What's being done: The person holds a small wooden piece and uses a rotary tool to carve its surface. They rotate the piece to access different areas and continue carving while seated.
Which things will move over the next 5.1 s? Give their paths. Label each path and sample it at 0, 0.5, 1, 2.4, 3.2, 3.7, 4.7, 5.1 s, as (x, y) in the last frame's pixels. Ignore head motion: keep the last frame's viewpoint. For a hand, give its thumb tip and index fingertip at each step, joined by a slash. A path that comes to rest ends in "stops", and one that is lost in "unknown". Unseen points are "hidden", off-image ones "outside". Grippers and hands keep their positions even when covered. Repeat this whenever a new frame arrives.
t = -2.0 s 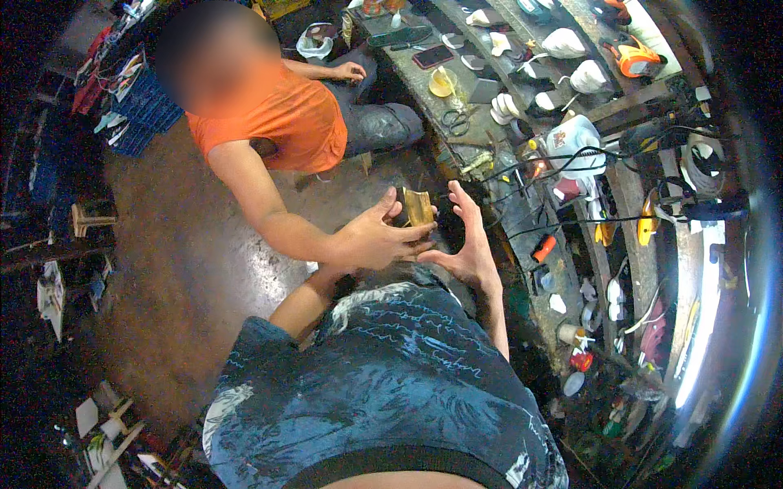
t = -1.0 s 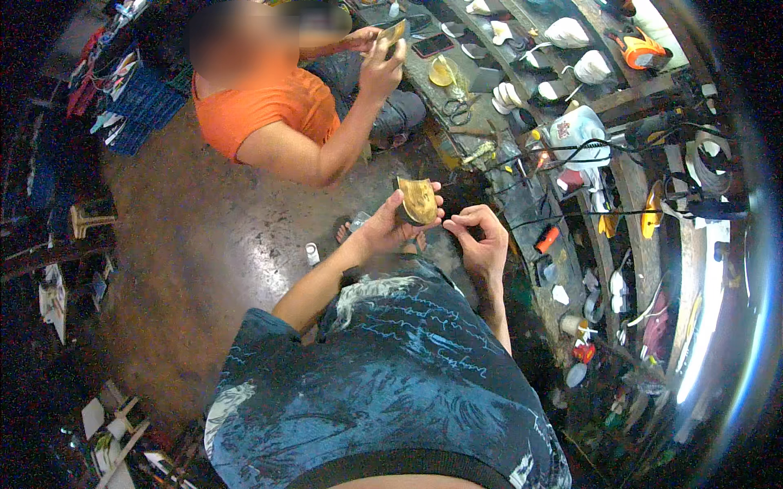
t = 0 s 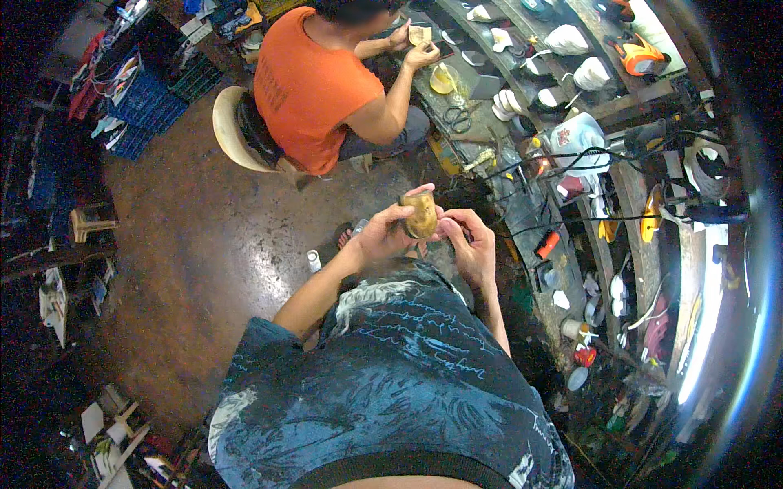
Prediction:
yellow-brown heel-shaped piece with black edge: (420, 215) (391, 223) (438, 161) (451, 128) (458, 135) (439, 153) (443, 138) (437, 139)
left hand: (410, 204)/(431, 185) (386, 191)/(412, 188) (401, 161)/(403, 152) (446, 151)/(419, 119) (451, 149)/(430, 126) (442, 157)/(416, 137) (478, 161)/(428, 98) (462, 165)/(420, 110)
right hand: (444, 221)/(442, 218) (406, 212)/(411, 207) (460, 149)/(449, 157) (471, 129)/(454, 120) (475, 148)/(463, 120) (453, 150)/(445, 140) (458, 137)/(425, 129) (464, 148)/(432, 127)

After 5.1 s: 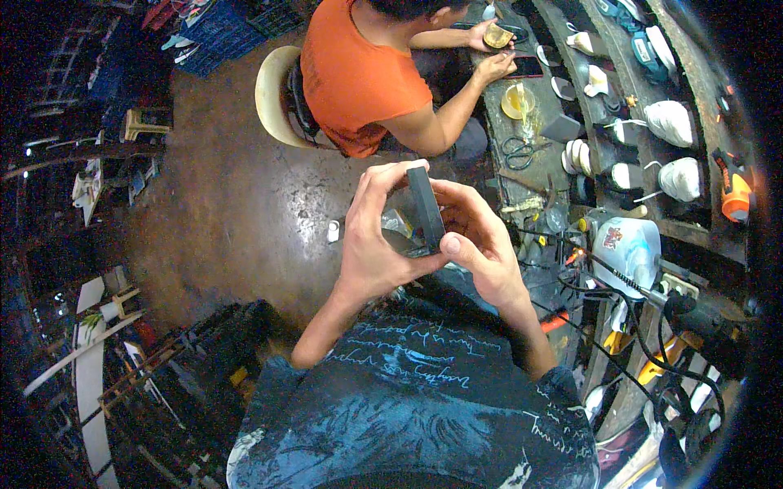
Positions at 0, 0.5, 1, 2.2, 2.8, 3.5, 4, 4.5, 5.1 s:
yellow-brown heel-shaped piece with black edge: (425, 209) (429, 214) (428, 199) (443, 210) (456, 209) (450, 212) (449, 214) (450, 212) (455, 203)
left hand: (447, 246)/(417, 166) (458, 260)/(419, 166) (346, 196)/(453, 168) (397, 183)/(439, 169) (336, 283)/(345, 288) (347, 280)/(360, 288) (354, 267)/(368, 276) (350, 292)/(365, 303) (351, 297)/(367, 310)
right hand: (443, 239)/(431, 188) (456, 223)/(442, 192) (439, 279)/(439, 214) (457, 210)/(462, 189) (473, 202)/(472, 196) (464, 207)/(464, 199) (464, 207)/(464, 201) (467, 203)/(466, 195) (471, 195)/(467, 190)

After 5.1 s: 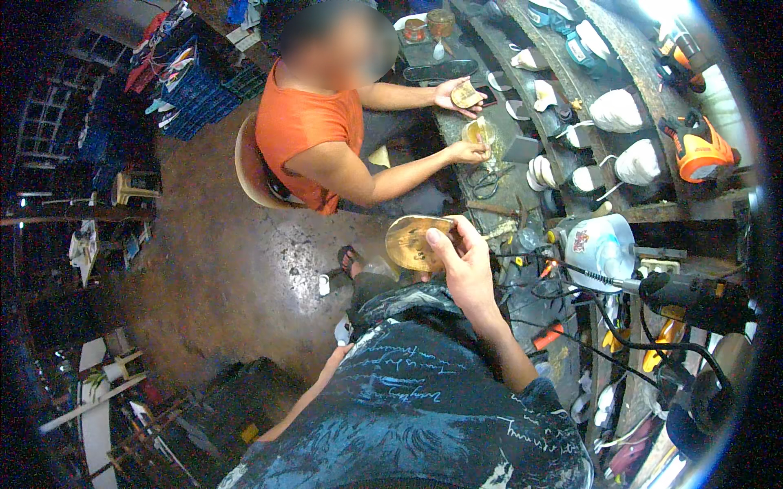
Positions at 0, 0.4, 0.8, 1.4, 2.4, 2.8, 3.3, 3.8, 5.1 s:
yellow-brown heel-shaped piece with black edge: (416, 242) (419, 244) (411, 246) (398, 249) (418, 233) stops
left hand: (345, 344)/(362, 355) (345, 345)/(362, 356) (343, 349)/(359, 362) (305, 279)/(307, 286) (395, 250)/(388, 222) (405, 255)/(393, 222) (405, 260)/(392, 224) (403, 257)/(391, 224) (393, 257)/(393, 225)
right hand: (429, 232)/(426, 229) (431, 234)/(428, 231) (422, 237)/(423, 236) (410, 238)/(413, 237) (450, 268)/(448, 201) (449, 260)/(454, 199) (445, 251)/(449, 202) stops

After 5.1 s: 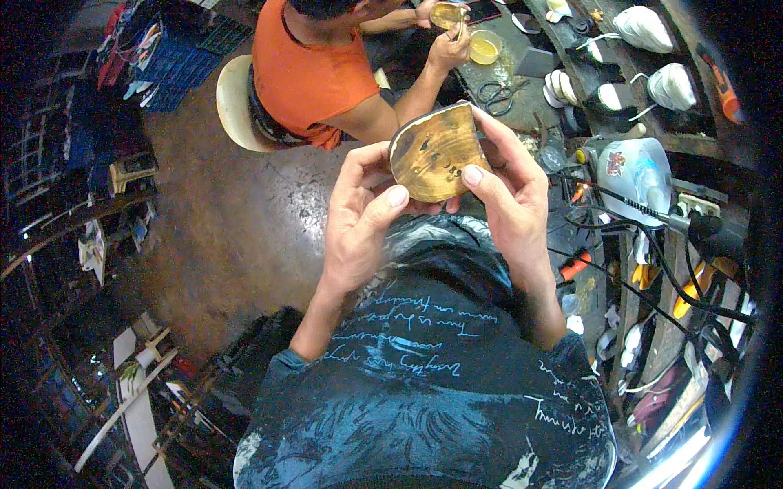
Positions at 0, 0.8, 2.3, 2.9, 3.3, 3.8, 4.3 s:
yellow-brown heel-shaped piece with black edge: (437, 153) (433, 151) (377, 201) (372, 203) (401, 168) (440, 119) (472, 129)
left hand: (402, 184)/(398, 145) (434, 210)/(399, 137) (273, 190)/(391, 127) (273, 177)/(394, 122) (354, 140)/(407, 123) (408, 99)/(441, 86) (444, 109)/(472, 102)
right hand: (467, 168)/(468, 109) (449, 160)/(449, 115) (394, 291)/(390, 185) (400, 267)/(395, 186) (417, 191)/(440, 123) (454, 191)/(450, 137) (495, 157)/(498, 125)

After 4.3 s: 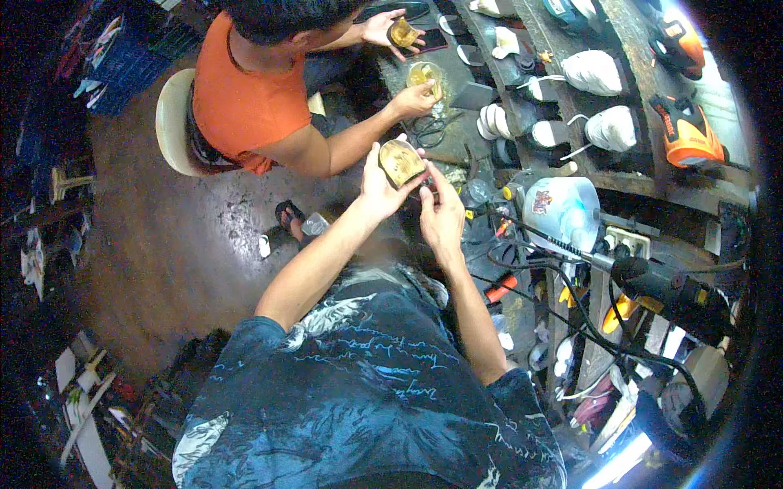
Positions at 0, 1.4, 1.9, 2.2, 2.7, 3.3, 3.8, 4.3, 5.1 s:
yellow-brown heel-shaped piece with black edge: (401, 163) (410, 170) (411, 171) (414, 173) (405, 185) (330, 224) (334, 220) (329, 221) (326, 232)
left hand: (375, 142)/(404, 136) (386, 148)/(414, 142) (386, 150)/(415, 143) (389, 151)/(418, 144) (382, 159)/(412, 166) (322, 201)/(335, 214) (321, 194)/(339, 212) (314, 196)/(332, 213) (319, 203)/(328, 215)
right hand: (421, 193)/(427, 162) (423, 185)/(431, 176) (426, 185)/(430, 176) (428, 187)/(434, 178) (422, 198)/(428, 188) (447, 359)/(433, 318) (427, 365)/(416, 302) (426, 363)/(406, 301) (407, 384)/(413, 341)

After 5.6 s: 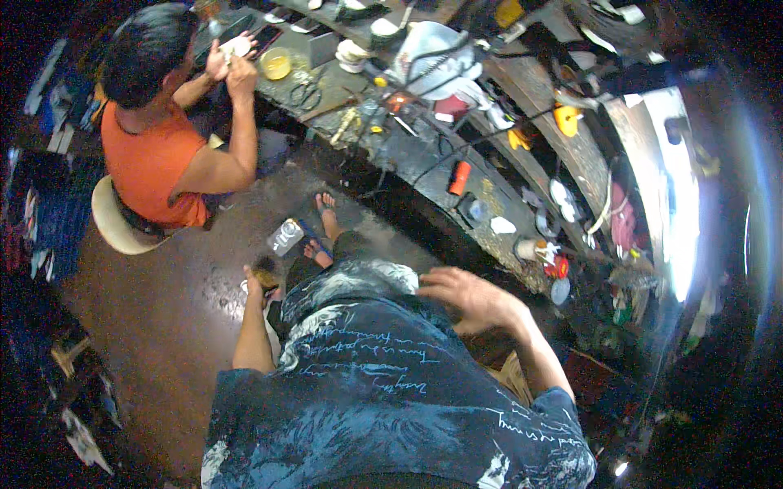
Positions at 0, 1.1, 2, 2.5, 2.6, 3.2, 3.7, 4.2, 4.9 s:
yellow-brown heel-shaped piece with black edge: (266, 280) (308, 184) (293, 196) (289, 194) (289, 194) (289, 195) (285, 203) (283, 208) (274, 224)
amber heel-shaped piece with black edge: (235, 48) (235, 48) (235, 48) (235, 48) (235, 48) (235, 48) (235, 48) (235, 48) (325, 152)
left hand: (245, 263)/(269, 269) (278, 187)/(291, 151) (250, 199)/(274, 160) (246, 196)/(272, 157) (248, 194)/(274, 156) (255, 194)/(281, 166) (252, 202)/(275, 179) (252, 207)/(275, 185) (242, 226)/(262, 202)
right hand: (448, 328)/(420, 285) (582, 135)/(589, 138) (587, 134)/(589, 139) (586, 135)/(588, 139) (587, 134)/(589, 138) (591, 135)/(594, 140) (591, 141)/(591, 137) (519, 162)/(520, 164) (327, 169)/(338, 135)

